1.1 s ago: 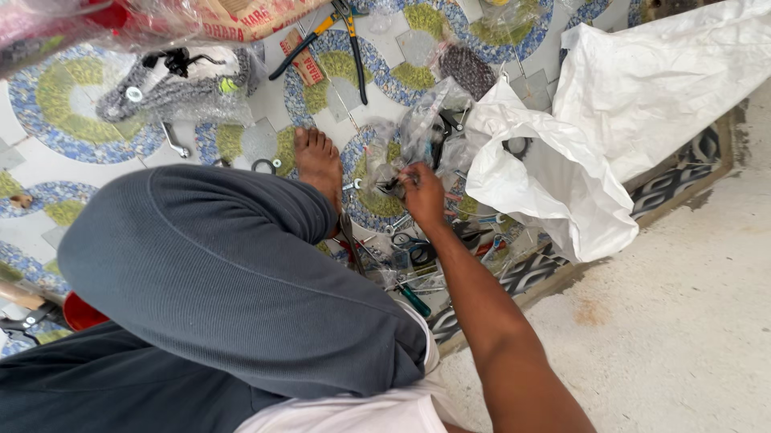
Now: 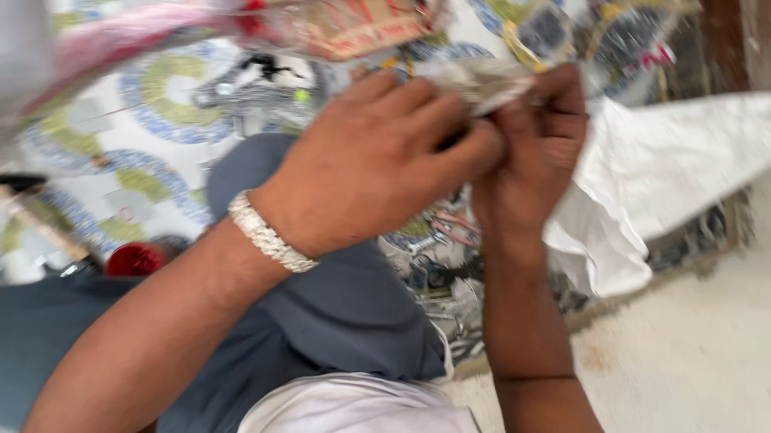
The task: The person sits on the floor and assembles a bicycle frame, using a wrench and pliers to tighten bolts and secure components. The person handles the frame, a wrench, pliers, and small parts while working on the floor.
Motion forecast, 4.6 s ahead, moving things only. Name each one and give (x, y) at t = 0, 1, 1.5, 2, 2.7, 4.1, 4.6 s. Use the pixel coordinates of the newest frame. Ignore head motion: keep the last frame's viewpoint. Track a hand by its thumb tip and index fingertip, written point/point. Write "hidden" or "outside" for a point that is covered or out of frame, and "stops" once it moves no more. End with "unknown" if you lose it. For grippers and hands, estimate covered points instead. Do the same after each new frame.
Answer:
black metal axle spindle: hidden outside outside (186, 165) outside outside hidden
small clear brownish plastic bag: (482, 87) (311, 243) stops
left hand: (450, 165)/(466, 145) outside outside (88, 179)/(77, 155) outside outside outside
right hand: (513, 99)/(531, 107) (351, 251)/(346, 232) (240, 153)/(241, 144) (267, 179)/(267, 140) (255, 230)/(257, 178) (223, 253)/(225, 194) (219, 252)/(216, 193)

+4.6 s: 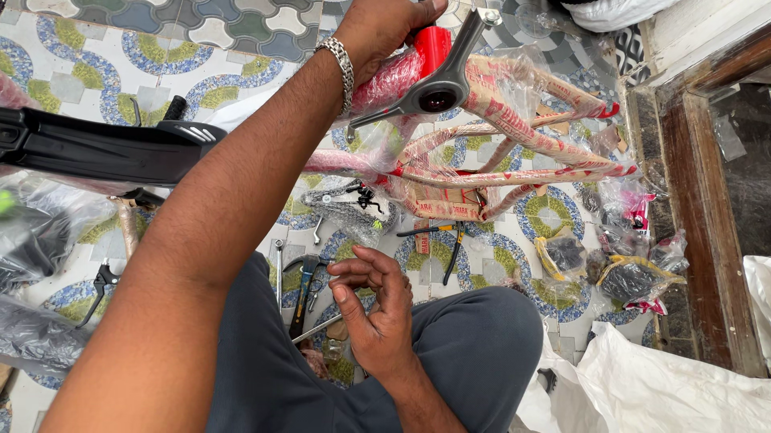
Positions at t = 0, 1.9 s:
left hand: (444, 3)/(435, 15) (424, 39)/(423, 45)
right hand: (338, 286)/(355, 249) (356, 292)/(368, 281)

